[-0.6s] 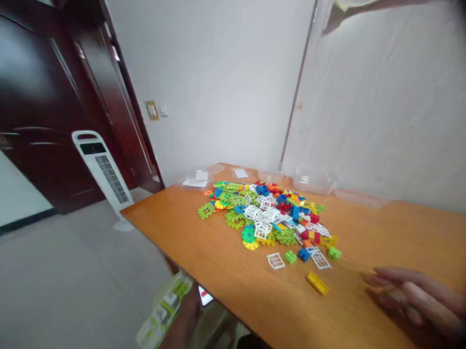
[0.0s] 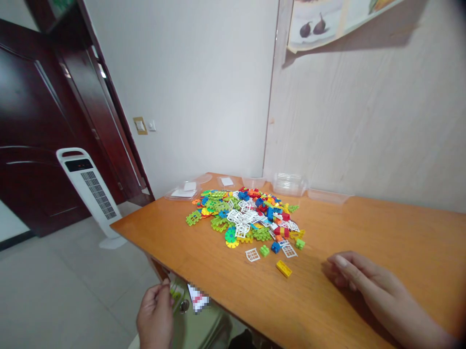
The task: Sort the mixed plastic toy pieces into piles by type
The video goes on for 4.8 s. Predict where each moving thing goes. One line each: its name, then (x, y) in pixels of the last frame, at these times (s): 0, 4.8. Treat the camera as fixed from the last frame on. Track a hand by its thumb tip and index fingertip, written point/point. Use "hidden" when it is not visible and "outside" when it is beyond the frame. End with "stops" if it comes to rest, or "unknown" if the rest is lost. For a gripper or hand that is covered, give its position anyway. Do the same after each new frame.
left hand: (168, 283)/(171, 291) (289, 222)/(285, 213)

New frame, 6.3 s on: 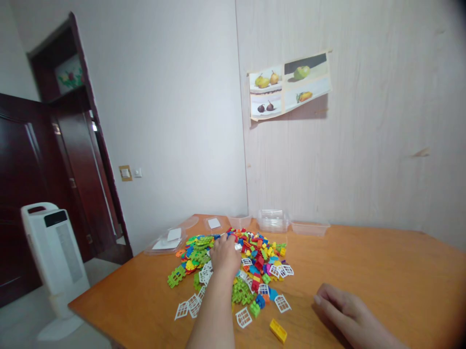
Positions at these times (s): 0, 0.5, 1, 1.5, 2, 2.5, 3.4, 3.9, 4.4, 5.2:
pile of mixed plastic toy pieces: (229, 264) (229, 263) (233, 262) (236, 265) (234, 264) (235, 264) (236, 266) (239, 270) (237, 271) (246, 269)
left hand: (236, 251)/(236, 240) (232, 239)/(230, 236) (245, 251)/(239, 245) (246, 246)/(243, 244) (245, 244)/(234, 247) (242, 247)/(244, 250) (253, 238)/(254, 244) (223, 224)/(222, 225) (214, 242)/(203, 242) (230, 238)/(221, 241)
right hand: (314, 300)/(326, 318) (317, 301)/(327, 319) (318, 301)/(328, 321) (316, 301)/(327, 321) (315, 300)/(327, 321) (316, 301)/(327, 319) (319, 301)/(328, 318) (316, 301)/(326, 320) (310, 299)/(323, 320) (266, 348)/(252, 305)

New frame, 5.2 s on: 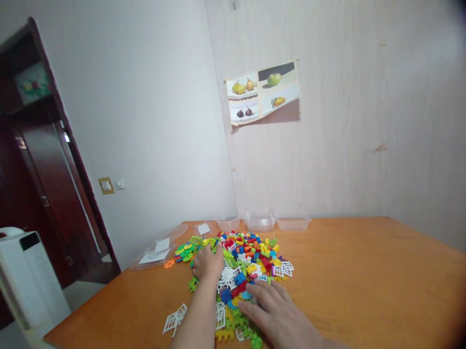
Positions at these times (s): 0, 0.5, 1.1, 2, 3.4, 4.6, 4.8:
pile of mixed plastic toy pieces: (234, 271) (230, 272) (236, 266) (237, 258) stops
left hand: (219, 243)/(211, 247) (193, 261)/(186, 257) (242, 328)/(222, 276) (245, 260)/(239, 239) (233, 250)/(226, 243) (238, 253)/(230, 245) (238, 253)/(231, 245)
right hand: (253, 346)/(239, 307) (259, 321)/(249, 292) (272, 296)/(265, 271) (273, 279)/(268, 263) (289, 221)/(289, 213) (249, 224)/(245, 220) (231, 230)/(228, 224)

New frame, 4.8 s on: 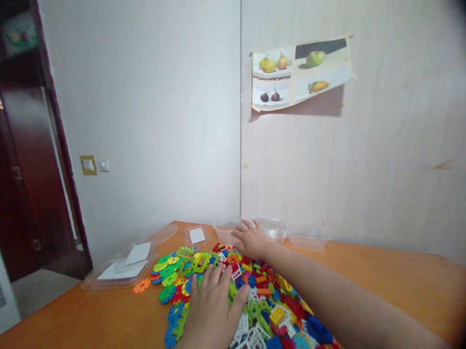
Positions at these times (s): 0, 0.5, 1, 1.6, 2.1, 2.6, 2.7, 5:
pile of mixed plastic toy pieces: (240, 296) (244, 308) (247, 321) (242, 326) (247, 308) (255, 317) (253, 318) (245, 299)
left hand: (246, 288)/(233, 268) (242, 300)/(239, 286) (226, 286)/(231, 283) unknown
right hand: (234, 244)/(230, 235) (237, 264)/(237, 258) (288, 341)/(269, 318) outside/(284, 323) outside/(282, 326) outside/(284, 327) outside/(284, 327) unknown

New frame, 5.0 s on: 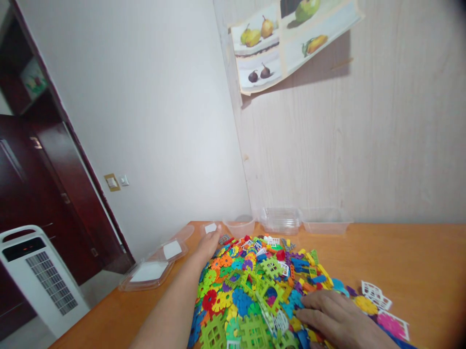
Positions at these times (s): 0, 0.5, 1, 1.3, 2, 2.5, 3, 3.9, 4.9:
pile of mixed plastic toy pieces: (262, 291) (274, 290) (290, 287) (304, 325) outside outside outside outside outside
green square frame piece: hidden hidden hidden hidden hidden hidden hidden (294, 313) (368, 257)
left hand: (221, 226)/(225, 238) (247, 242)/(249, 256) (267, 234)/(270, 244) (268, 236)/(273, 248) (225, 237)/(237, 245) (262, 262)/(263, 260) (284, 286)/(276, 266) (256, 257)/(260, 267) (256, 258)/(256, 260)

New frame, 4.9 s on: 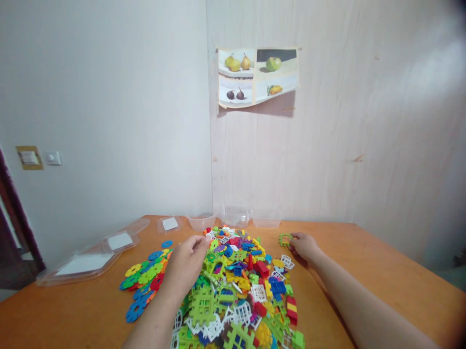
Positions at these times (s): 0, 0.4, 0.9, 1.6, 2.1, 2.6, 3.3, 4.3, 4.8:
green square frame piece: (285, 239) (276, 238) (281, 239) stops
green lattice piece: hidden hidden (212, 262) (213, 267) (226, 261) (281, 236) stops
green arched window piece: hidden hidden hidden hidden hidden (218, 265) (218, 267) (228, 253) (277, 230)
left hand: (210, 239)/(210, 243) (211, 239)/(211, 244) (207, 239)/(206, 245) (205, 275)/(209, 272) (223, 254)/(226, 251) (220, 243)/(218, 242) (219, 275)/(225, 250) (227, 265)/(230, 235) (226, 255)/(223, 234)
right hand: (286, 236)/(286, 238) (283, 241)/(282, 239) (288, 237)/(288, 237) (277, 235)/(274, 230) (231, 260)/(228, 261) (282, 232)/(282, 236) (258, 244)/(255, 242) (236, 252)/(235, 256) (277, 231)/(278, 237)

